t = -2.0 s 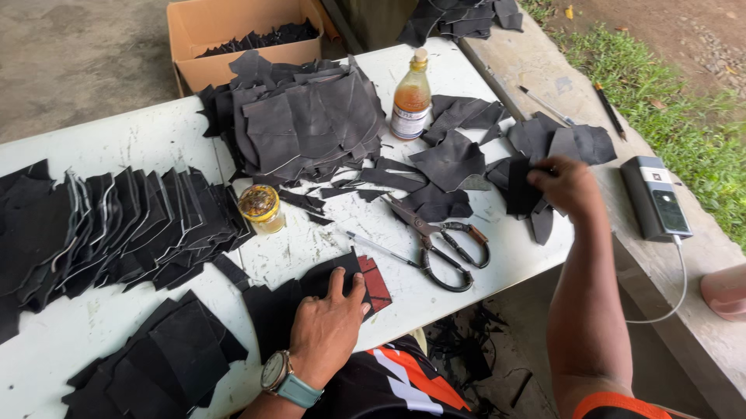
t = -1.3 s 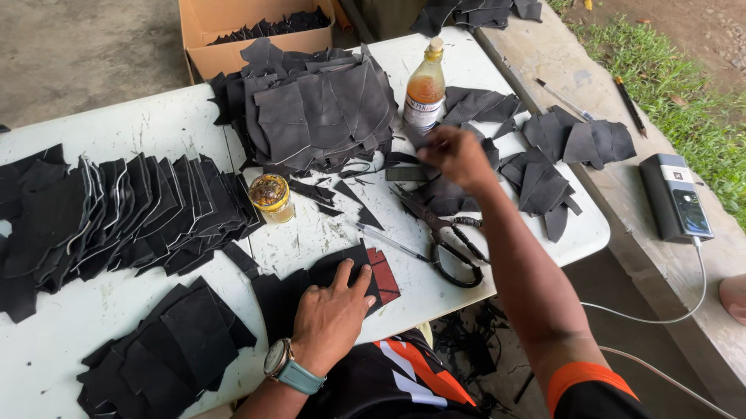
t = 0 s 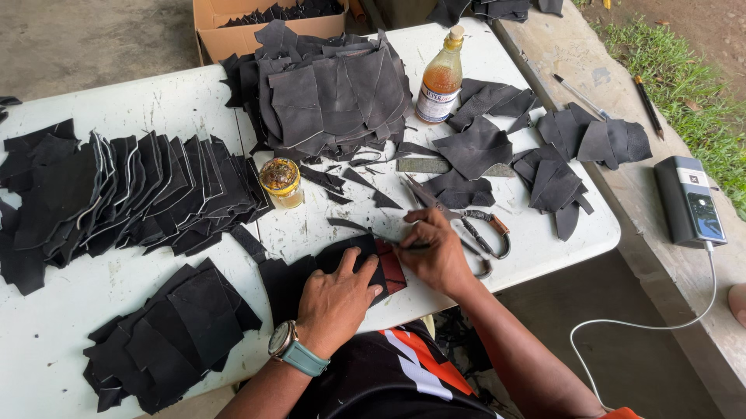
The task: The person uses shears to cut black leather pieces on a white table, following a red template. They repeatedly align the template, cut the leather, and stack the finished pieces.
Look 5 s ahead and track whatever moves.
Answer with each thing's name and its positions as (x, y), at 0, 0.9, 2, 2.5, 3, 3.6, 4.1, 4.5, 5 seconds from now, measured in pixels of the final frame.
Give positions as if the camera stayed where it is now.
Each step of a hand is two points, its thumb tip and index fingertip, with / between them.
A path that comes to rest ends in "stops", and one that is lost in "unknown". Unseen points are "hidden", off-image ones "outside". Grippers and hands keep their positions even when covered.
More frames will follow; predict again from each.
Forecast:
metal shears: (457, 221) (457, 221) (457, 221) (457, 221) (468, 208) (517, 228) (475, 257) (492, 244) (461, 252)
black leather strip: (367, 232) (383, 238) (382, 227) (384, 238) (379, 225) (403, 199) (423, 171) (428, 187) (415, 183)
left hand: (380, 291)/(370, 259) (379, 290)/(369, 257) (378, 296)/(375, 251) (380, 295)/(379, 259) (383, 264)/(391, 260) (393, 183)/(382, 155) (383, 180)/(375, 166) (398, 194)/(390, 186) (408, 191)/(410, 165)
right hand: (400, 255)/(406, 251) (401, 274)/(399, 245) (421, 267)/(410, 252) (410, 294)/(398, 280) (496, 242)/(503, 210) (484, 237)/(492, 233) (415, 272)/(410, 275) (422, 249)/(421, 276) (407, 268)/(414, 278)

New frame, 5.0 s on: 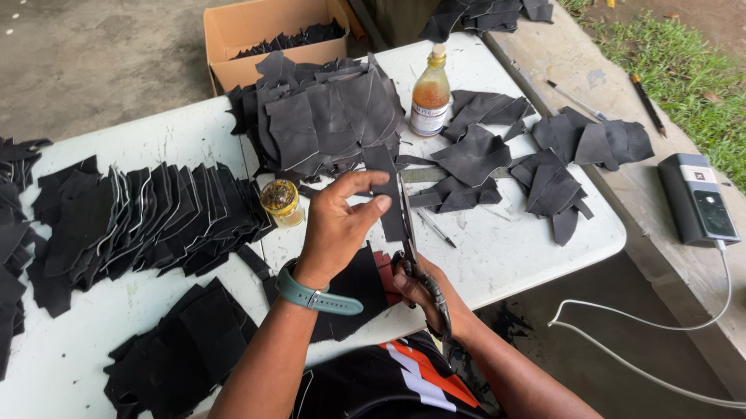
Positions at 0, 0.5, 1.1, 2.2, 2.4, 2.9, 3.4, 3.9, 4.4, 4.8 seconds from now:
metal shears: (411, 256) (412, 253) (409, 252) (412, 249) (412, 248) (414, 246) (449, 219) (474, 211) (470, 218) (470, 218)
black leather strip: (386, 192) (378, 184) (375, 183) (376, 182) (386, 197) (388, 197) (370, 210) (398, 263) (387, 261) (381, 265)
black leather patchwork panel: (344, 291) (344, 291) (344, 291) (344, 291) (344, 291) (344, 291) (344, 291) (344, 291) (304, 293) (313, 289)
left hand: (389, 200)/(388, 174) (387, 203)/(377, 166) (386, 200)/(376, 158) (386, 199)/(376, 156) (396, 217)/(387, 171) (398, 220)/(387, 169) (368, 210)/(345, 166) (376, 249)/(378, 240) (367, 298)/(361, 262) (372, 299)/(363, 261)
right hand: (395, 274)/(404, 283) (395, 273)/(408, 283) (395, 278)/(407, 280) (394, 271)/(408, 288) (396, 268)/(402, 272) (393, 260)/(392, 265) (430, 236)/(446, 232) (450, 249)/(454, 231) (399, 271)/(403, 264) (392, 280)/(398, 268)

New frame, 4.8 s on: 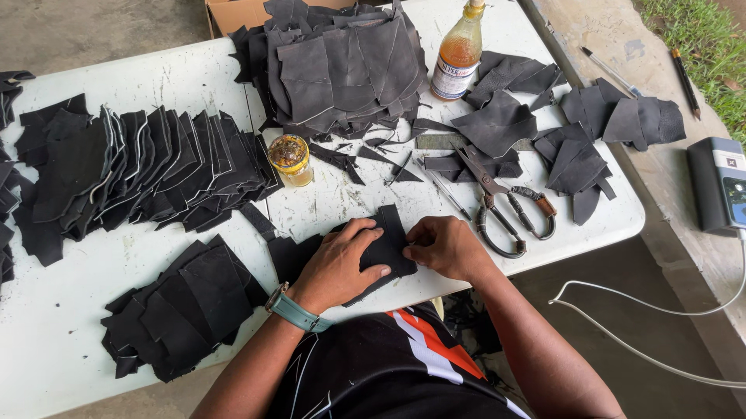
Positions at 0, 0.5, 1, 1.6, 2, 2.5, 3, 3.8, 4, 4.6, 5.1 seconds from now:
black leather patchwork panel: (326, 258) (326, 258) (347, 265) (344, 256) (345, 256) (350, 258) (337, 255) (353, 257) (353, 257) (353, 257) (368, 267)
left hand: (385, 272)/(378, 233) (390, 273)/(386, 243) (363, 249)/(366, 222) (284, 284)/(268, 237) (273, 270)/(266, 231) (321, 274)/(320, 246) (374, 281)/(395, 256) (305, 214)/(311, 207) (285, 267)/(286, 279) (267, 256)/(267, 261) (377, 254)/(369, 222)
right hand: (406, 254)/(412, 243) (427, 267)/(431, 237) (394, 293)/(380, 260) (407, 286)/(409, 219) (408, 289)/(412, 220) (421, 289)/(428, 221) (421, 294)/(424, 226) (407, 285)/(401, 253) (406, 273)/(406, 248) (403, 278)/(401, 249) (420, 276)/(409, 244)

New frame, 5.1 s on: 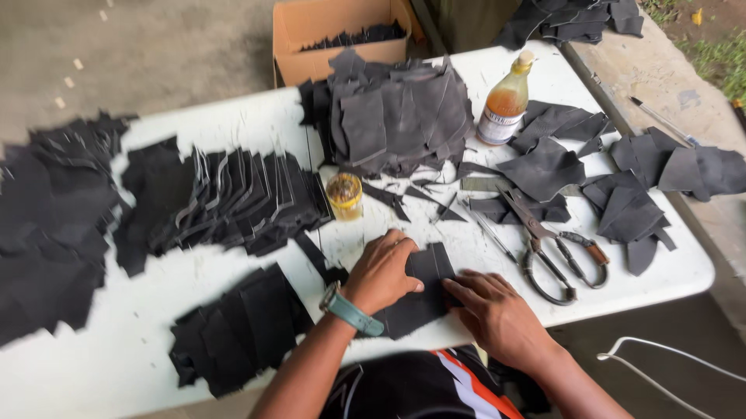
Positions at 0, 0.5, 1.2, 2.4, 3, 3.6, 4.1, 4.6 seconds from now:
red template with black lines: hidden (393, 303) (393, 303) (393, 303) (389, 284) (387, 282) (386, 285) (387, 293)
black leather patchwork panel: (408, 297) (433, 270) (380, 255) (162, 183) (151, 199) stops
jagged black leather patchwork panel: (47, 291) (47, 291) (47, 291) (47, 291) (47, 291) (45, 257) (7, 291) (365, 285)
left hand: (417, 285)/(412, 253) (415, 238)/(407, 226) (361, 237)/(358, 228) (171, 162)/(142, 137) (257, 297)/(226, 274) (105, 275)/(59, 268) outside (331, 282)/(334, 263)
right hand: (460, 310)/(450, 276) (478, 254)/(465, 238) (410, 253)/(409, 238) (259, 239)/(234, 208) (412, 284)/(403, 261) (408, 282)/(398, 263) (404, 287)/(402, 256) (409, 253)/(383, 244)

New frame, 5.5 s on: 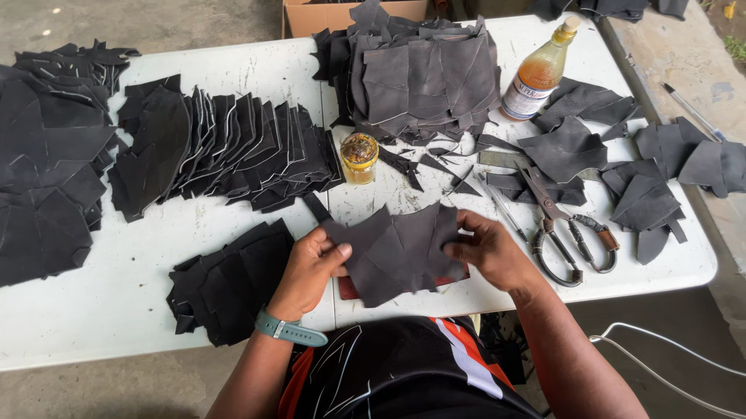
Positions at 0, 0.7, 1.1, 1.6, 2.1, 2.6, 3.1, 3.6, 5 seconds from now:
red template with black lines: (402, 283) (406, 265) (549, 229) (386, 240) (389, 243) (419, 237) (419, 237) (419, 237) (462, 227)
jagged black leather patchwork panel: (396, 253) (333, 251) (367, 240) (385, 277) (397, 279) (285, 217) (414, 238) (404, 234) (401, 231)
left hand: (350, 244)/(355, 232) (300, 244)/(300, 238) (334, 246)/(341, 228) (318, 225)/(333, 220) (334, 244)/(342, 229) (248, 213)/(251, 201) (345, 212)/(349, 202) (347, 210)/(343, 189) (352, 211)/(353, 204)
right hand: (444, 250)/(438, 226) (435, 285)/(445, 225) (612, 208)/(611, 207) (420, 220)/(422, 208) (419, 243)/(421, 216) (449, 224)/(481, 167) (437, 225)/(450, 185) (426, 223)/(439, 189) (442, 237)/(463, 209)

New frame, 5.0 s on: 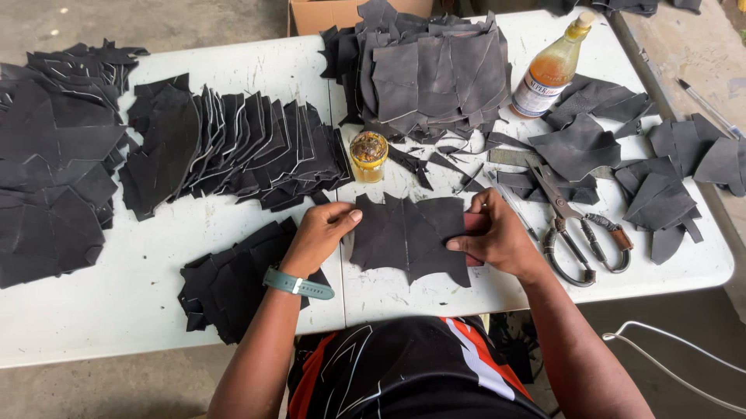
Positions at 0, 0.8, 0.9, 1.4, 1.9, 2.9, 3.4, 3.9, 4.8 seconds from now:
red template with black lines: (473, 233) (498, 231) (497, 234) (489, 248) (475, 252) stops
jagged black leather patchwork panel: (410, 236) (428, 237) (427, 240) (421, 254) (407, 253) stops
left hand: (361, 215)/(362, 208) (384, 240)/(383, 219) (384, 233)/(378, 209) (373, 249)/(370, 218) (371, 252)/(360, 227) (427, 262)/(429, 243) (438, 267)/(429, 240) stops
right hand: (452, 242)/(473, 215) (475, 242)/(485, 210) (473, 246)/(481, 212) (463, 252)/(464, 218) (437, 301)/(432, 264) (669, 202)/(670, 188) (525, 215)/(533, 193) (547, 218)/(541, 206) (699, 225)/(710, 220)

